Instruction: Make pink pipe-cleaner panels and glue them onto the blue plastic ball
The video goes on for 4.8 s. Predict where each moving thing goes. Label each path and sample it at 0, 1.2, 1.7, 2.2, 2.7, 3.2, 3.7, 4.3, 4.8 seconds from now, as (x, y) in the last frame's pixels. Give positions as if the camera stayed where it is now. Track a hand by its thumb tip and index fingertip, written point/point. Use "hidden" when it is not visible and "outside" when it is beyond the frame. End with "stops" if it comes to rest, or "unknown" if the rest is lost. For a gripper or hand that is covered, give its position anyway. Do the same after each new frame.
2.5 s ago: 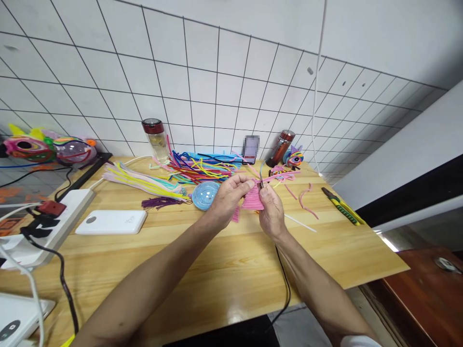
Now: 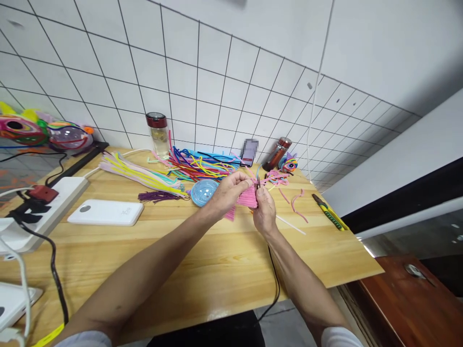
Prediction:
pink pipe-cleaner panel: (248, 197) (249, 200) (249, 198) (254, 206) (259, 214) (258, 213) (254, 203) (247, 193) (250, 196)
small black thread snips: (258, 182) (260, 184) (261, 184) (290, 212) (306, 226) stops
yellow and green pliers: (329, 212) (329, 212) (329, 212) (329, 212) (329, 212) (327, 209) (320, 199) (267, 197) (267, 195)
left hand: (257, 182)/(250, 185) (258, 184)/(251, 186) (259, 184)/(250, 186) (263, 196)/(256, 197) (268, 203)/(257, 203) (266, 202)/(257, 203) (262, 192)/(252, 192) (256, 177)/(247, 181) (258, 179)/(249, 183)
right hand: (258, 188)/(250, 194) (259, 189)/(250, 195) (259, 187)/(253, 198) (272, 206)/(266, 212) (310, 223)/(309, 222) (324, 212)/(328, 214) (310, 205)/(300, 206) (259, 218)/(257, 219) (257, 215)/(256, 216)

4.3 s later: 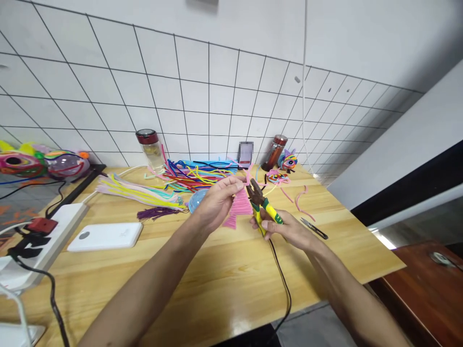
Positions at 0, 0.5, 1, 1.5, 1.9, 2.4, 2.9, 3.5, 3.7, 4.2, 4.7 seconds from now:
pink pipe-cleaner panel: (241, 202) (245, 204) (246, 203) (247, 203) (247, 205) (248, 208) (249, 209) (249, 209) (249, 209) (249, 212) (251, 214)
left hand: (248, 184)/(240, 189) (250, 186)/(243, 190) (249, 184)/(243, 188) (249, 185)/(243, 190) (251, 188)/(244, 192) (255, 192)/(247, 197) (257, 192)/(249, 197) (255, 193)/(248, 197) (256, 193)/(248, 197) (257, 193)/(249, 198) (255, 198)/(252, 202)

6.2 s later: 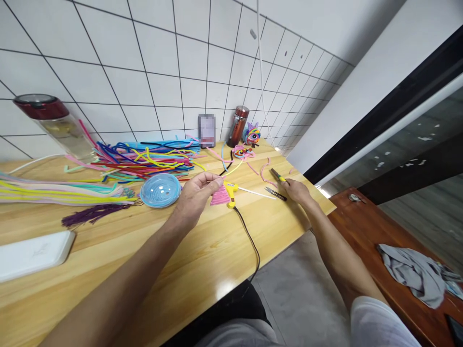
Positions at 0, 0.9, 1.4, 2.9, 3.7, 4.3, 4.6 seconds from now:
pink pipe-cleaner panel: (219, 195) (216, 187) (210, 181) (209, 173) (207, 178) stops
left hand: (228, 180)/(220, 183) (219, 170)/(215, 176) (213, 165)/(213, 168) (207, 170)/(210, 176) (209, 168)/(211, 168) stops
right hand: (282, 182)/(282, 184) (215, 169)/(219, 168) (213, 163)/(218, 166) (212, 167)/(207, 168) (209, 166)/(209, 163) (209, 165)/(210, 170) (208, 167)/(208, 169)

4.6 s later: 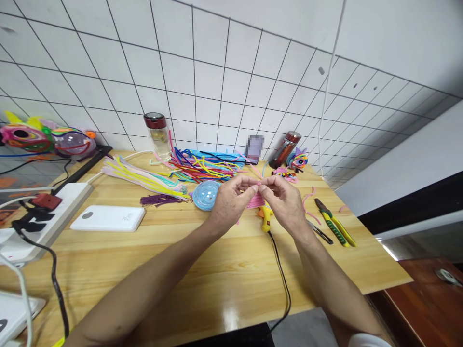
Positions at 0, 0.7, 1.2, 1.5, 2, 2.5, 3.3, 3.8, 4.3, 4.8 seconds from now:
pink pipe-cleaner panel: (258, 198) (258, 201) (262, 204) (265, 208) (263, 208) (263, 208) (262, 205) (262, 206) (268, 207) (269, 207)
left hand: (258, 187)/(258, 186) (254, 190)/(254, 192) (258, 190)/(258, 197) (266, 192)/(258, 195) (268, 190)/(259, 195) (268, 192)/(258, 197) (264, 194)/(257, 198) (265, 195)/(257, 197) (266, 192)/(260, 193) (266, 196)/(260, 197)
right hand: (259, 187)/(258, 188) (260, 188)/(262, 193) (262, 191)/(264, 196) (261, 194)/(263, 197) (262, 194)/(265, 197) (264, 195)/(267, 198) (260, 193)/(263, 198) (260, 193)/(265, 199) (265, 191)/(265, 190) (264, 193)/(267, 189)

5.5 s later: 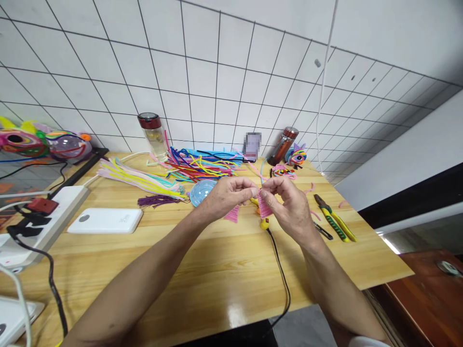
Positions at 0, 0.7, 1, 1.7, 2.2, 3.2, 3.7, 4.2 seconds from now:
pink pipe-cleaner panel: (264, 205) (265, 205) (264, 205) (261, 206) (261, 201) (260, 196) (258, 195) (262, 199)
right hand: (261, 191)/(264, 191) (262, 191)/(265, 187) (262, 191)/(264, 189) (260, 192)/(262, 192) (262, 188)/(262, 181) (260, 186)/(262, 193) stops

